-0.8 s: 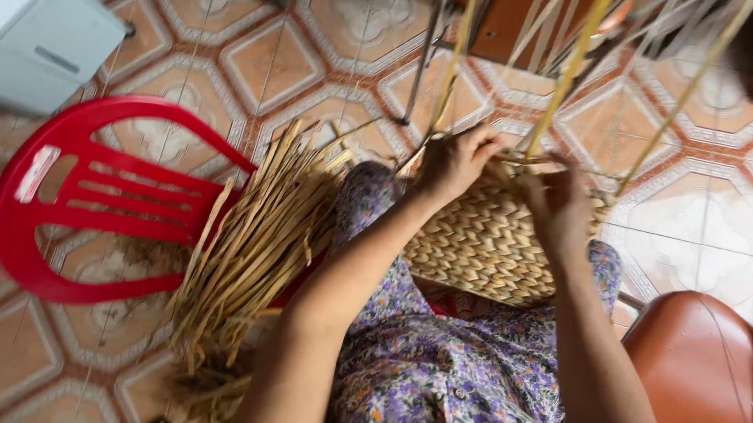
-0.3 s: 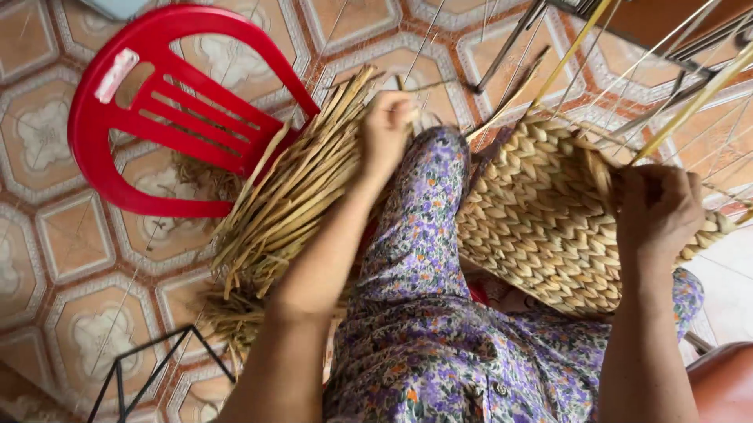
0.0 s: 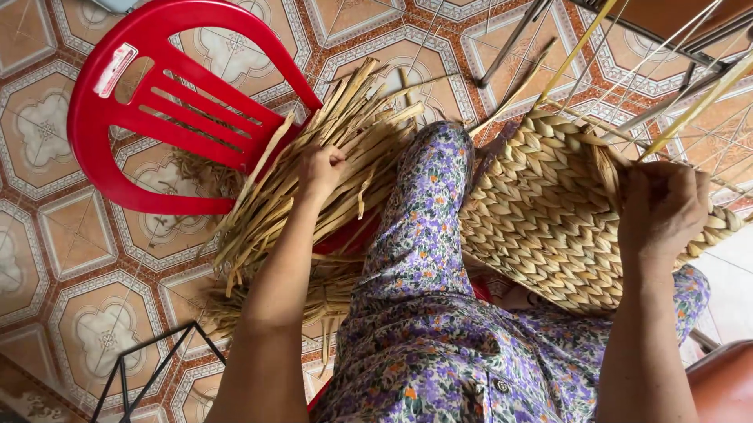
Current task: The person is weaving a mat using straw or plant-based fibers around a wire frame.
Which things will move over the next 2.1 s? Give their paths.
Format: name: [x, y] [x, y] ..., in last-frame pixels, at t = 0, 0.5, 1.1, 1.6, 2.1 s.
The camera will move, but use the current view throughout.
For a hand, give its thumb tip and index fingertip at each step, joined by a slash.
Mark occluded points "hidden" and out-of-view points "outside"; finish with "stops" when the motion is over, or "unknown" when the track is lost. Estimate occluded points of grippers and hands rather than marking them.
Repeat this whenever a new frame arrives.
long flat straw strand: hidden hidden [360, 143] [414, 106] outside
left hand: [345, 163]/[340, 161] [306, 89]/[311, 88] [361, 154]/[346, 138] [375, 144]/[380, 143] [545, 158]/[548, 152]
right hand: [640, 187]/[643, 187] [641, 189]/[641, 188] [649, 190]/[648, 188] [637, 181]/[645, 165] [731, 197]/[730, 191]

